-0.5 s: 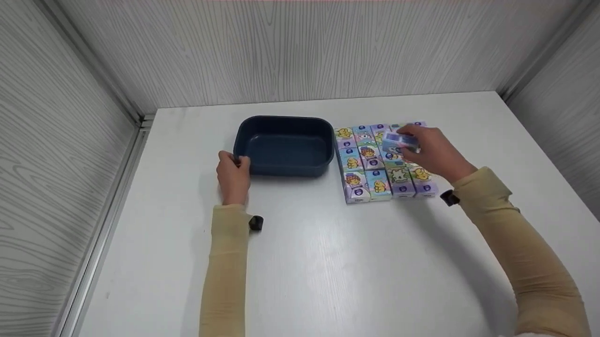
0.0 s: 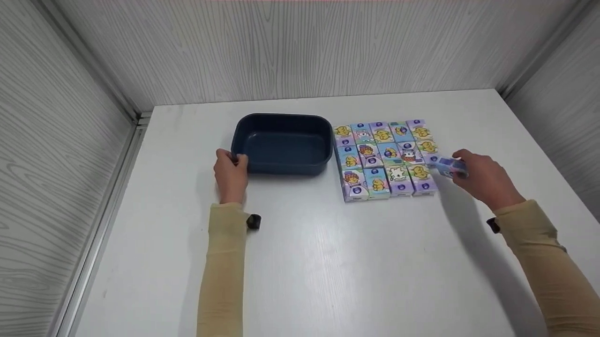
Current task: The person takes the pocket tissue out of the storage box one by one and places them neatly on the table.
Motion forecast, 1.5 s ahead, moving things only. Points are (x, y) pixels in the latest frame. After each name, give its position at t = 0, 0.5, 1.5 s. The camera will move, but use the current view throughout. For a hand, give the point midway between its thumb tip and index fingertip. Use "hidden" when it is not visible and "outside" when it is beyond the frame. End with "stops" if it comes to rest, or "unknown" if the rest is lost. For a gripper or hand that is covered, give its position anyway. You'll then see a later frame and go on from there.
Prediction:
purple and blue pocket tissue pack: (447, 166) (447, 187) (445, 181)
right hand: (448, 164) (444, 191) (442, 182)

